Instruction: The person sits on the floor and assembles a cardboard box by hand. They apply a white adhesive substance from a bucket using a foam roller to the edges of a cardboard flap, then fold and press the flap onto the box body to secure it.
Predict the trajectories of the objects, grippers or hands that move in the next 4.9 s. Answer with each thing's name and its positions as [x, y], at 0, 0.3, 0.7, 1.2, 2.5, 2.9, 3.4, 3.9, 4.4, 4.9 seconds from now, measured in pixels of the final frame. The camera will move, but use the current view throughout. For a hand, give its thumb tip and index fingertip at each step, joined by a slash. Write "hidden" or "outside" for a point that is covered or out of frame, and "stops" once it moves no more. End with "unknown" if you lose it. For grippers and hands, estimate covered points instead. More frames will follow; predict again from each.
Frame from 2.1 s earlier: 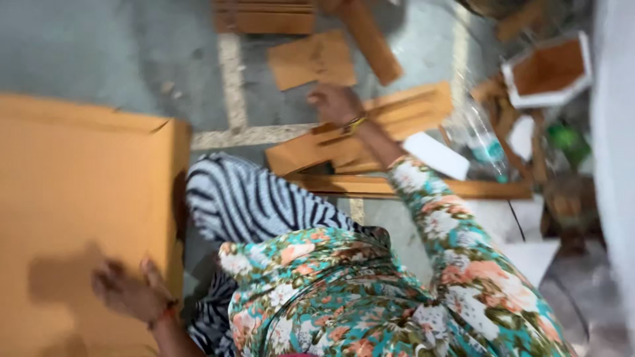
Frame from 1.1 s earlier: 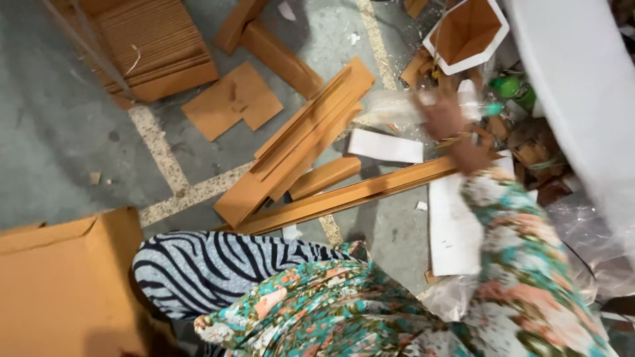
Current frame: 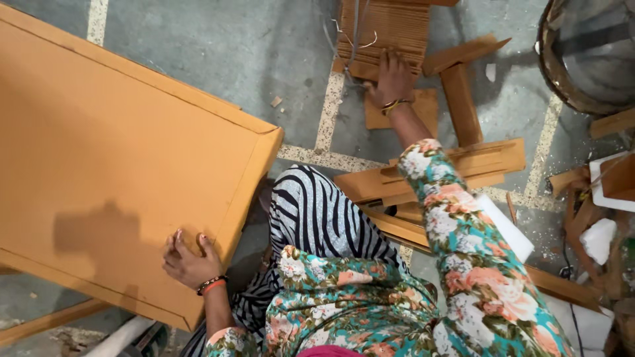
folded cardboard strip: hidden hidden hidden hidden [435, 103] [430, 109] [429, 106] [377, 126] [398, 149] [395, 160]
left hand: [201, 235]/[181, 232] [201, 232]/[181, 229] [200, 233]/[179, 229] [200, 234]/[179, 232] [209, 220]/[188, 221] [206, 219]/[186, 220] [211, 217]/[190, 218] [215, 222]/[194, 222] [208, 224]/[186, 225] [209, 227]/[191, 228]
right hand: [368, 85]/[386, 50] [402, 21]/outside [410, 10]/outside [416, 30]/[425, 16] [444, 94]/[434, 101] [426, 133]/[446, 112] [426, 126]/[443, 101] [363, 141]/[364, 119] [393, 119]/[395, 132] [380, 128]/[383, 128]

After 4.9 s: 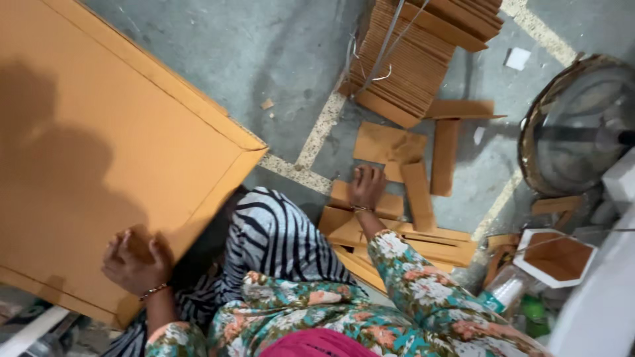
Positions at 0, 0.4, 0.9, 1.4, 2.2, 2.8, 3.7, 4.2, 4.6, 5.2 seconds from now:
folded cardboard strip: [366, 200] [376, 191] [379, 167] [323, 57] stops
folded cardboard strip: hidden hidden hidden hidden [414, 189] [346, 195] [355, 175] [352, 221] [322, 172] [285, 136]
left hand: [154, 241]/[133, 239] [165, 230]/[145, 227] [174, 226]/[148, 223] [168, 224]/[144, 223] [164, 230]/[142, 229] [169, 235]/[141, 233] [169, 231]/[146, 230] [190, 226]/[176, 220] [227, 297]/[226, 287] outside
right hand: [357, 169]/[360, 170] [363, 159]/[368, 158] [338, 169]/[341, 160] [387, 103]/[399, 105] [420, 184]/[442, 165] [358, 173]/[365, 160] [364, 144]/[369, 143] [347, 180]/[342, 168] [381, 89]/[391, 76] [349, 140]/[352, 142]

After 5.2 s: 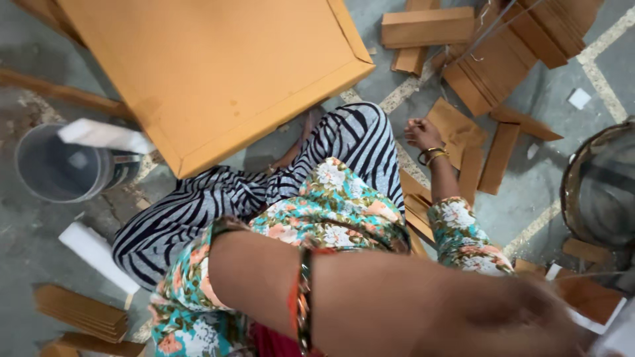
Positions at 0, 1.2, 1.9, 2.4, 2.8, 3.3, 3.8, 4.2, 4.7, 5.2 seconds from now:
folded cardboard strip: [428, 27] [428, 27] [397, 108] [390, 124] [409, 113] [198, 155] [183, 142] [191, 133] [209, 113] [209, 113]
white foam applicator strip: [105, 137] [105, 137] [105, 137] [105, 137] [105, 137] [105, 137] [101, 155] [90, 103] [107, 71] [339, 107]
left hand: [502, 345]/[550, 335] [252, 193]/[260, 192] [250, 201]/[261, 199] [246, 209]/[256, 208] [234, 203]/[241, 195] [213, 175]/[226, 163] [203, 160]/[211, 158] [199, 155]/[205, 147] [113, 232]/[116, 221] [129, 233]/[133, 225]
right hand: [407, 117]/[407, 121] [422, 62]/[442, 48] [392, 118]/[428, 100] [392, 132]/[429, 115] [433, 93]/[433, 95] [243, 171]/[239, 169] [100, 164]/[104, 141] [85, 124]/[89, 114] [105, 93]/[108, 84] [334, 121]/[337, 109]

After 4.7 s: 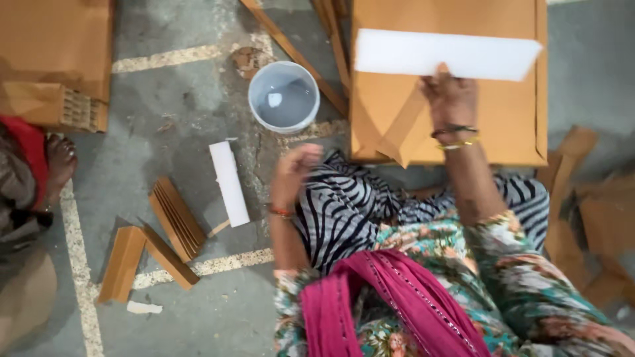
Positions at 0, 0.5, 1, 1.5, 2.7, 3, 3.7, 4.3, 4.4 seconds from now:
folded cardboard strip: [409, 127] [409, 127] [409, 127] [409, 127] [400, 108] [399, 108] [399, 112] [348, 126] [341, 124]
white foam applicator strip: [446, 55] [579, 171] [559, 150] [532, 137] [282, 87] [296, 65] [348, 55] [336, 58] [332, 43]
left hand: [311, 159]/[316, 153] [289, 169]/[292, 166] [278, 216]/[275, 212] [388, 156]/[385, 158] [390, 127]/[396, 126] [392, 124]/[398, 122] [378, 123]/[381, 117] [336, 137]/[332, 133] [320, 138]/[325, 133]
right hand: [442, 66]/[443, 62] [574, 176]/[576, 170] [571, 157]/[551, 159] [532, 138]/[519, 139] [295, 97]/[290, 77] [292, 87]/[296, 79] [329, 70]/[331, 70] [330, 52]/[326, 65] [329, 40]/[322, 57]

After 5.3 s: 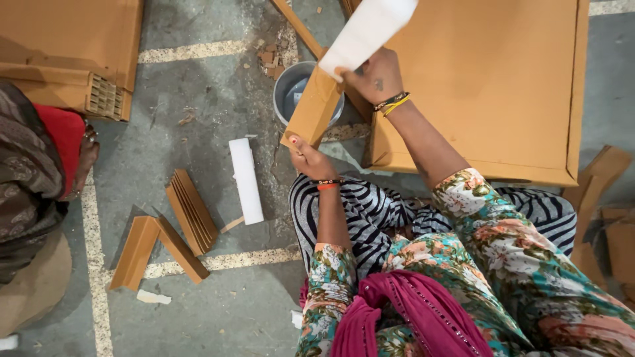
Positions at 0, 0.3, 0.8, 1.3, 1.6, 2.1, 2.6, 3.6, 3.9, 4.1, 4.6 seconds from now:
white foam applicator strip: [367, 32] [355, 58] [389, 33] [441, 31] [401, 41] [420, 32] [442, 34] [372, 136] [392, 83] [400, 84] [415, 87]
left hand: [293, 141]/[306, 131] [287, 146]/[299, 134] [291, 146]/[303, 136] [291, 143]/[303, 134] [295, 142]/[308, 150] [299, 142]/[312, 148] [298, 143]/[310, 148] [280, 148]/[292, 132] [282, 144]/[293, 131] [281, 146]/[294, 129] [286, 143]/[295, 128]
right hand: [338, 71]/[346, 56] [324, 103]/[319, 81] [342, 71]/[342, 55] [373, 62]/[378, 39] [345, 76]/[347, 58] [367, 60]/[364, 38] [375, 65]/[379, 43] [341, 129]/[330, 117] [356, 65]/[344, 58] [365, 65]/[358, 52] [369, 94]/[366, 71]

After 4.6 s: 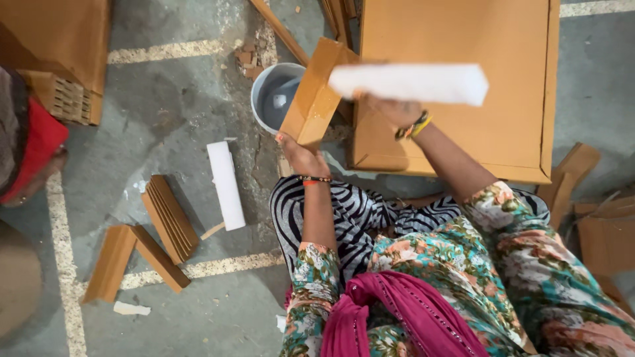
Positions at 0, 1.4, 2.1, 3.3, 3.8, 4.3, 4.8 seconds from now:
folded cardboard strip: [319, 93] [389, 148] [400, 143] [338, 110] [321, 99] [296, 110] [312, 131]
white foam applicator strip: [408, 83] [443, 181] [495, 183] [406, 94] [360, 99] [312, 140] [367, 94]
left hand: [278, 138]/[287, 124] [350, 167]/[367, 159] [355, 167]/[373, 164] [315, 154]/[325, 136] [267, 148]/[309, 124] [271, 134]/[296, 118] [302, 139]/[294, 126]
right hand: [363, 90]/[359, 66] [395, 190]/[396, 171] [446, 199]/[432, 182] [348, 133]/[331, 114] [328, 144]/[301, 134] [324, 114]/[300, 117] [344, 117]/[317, 108]

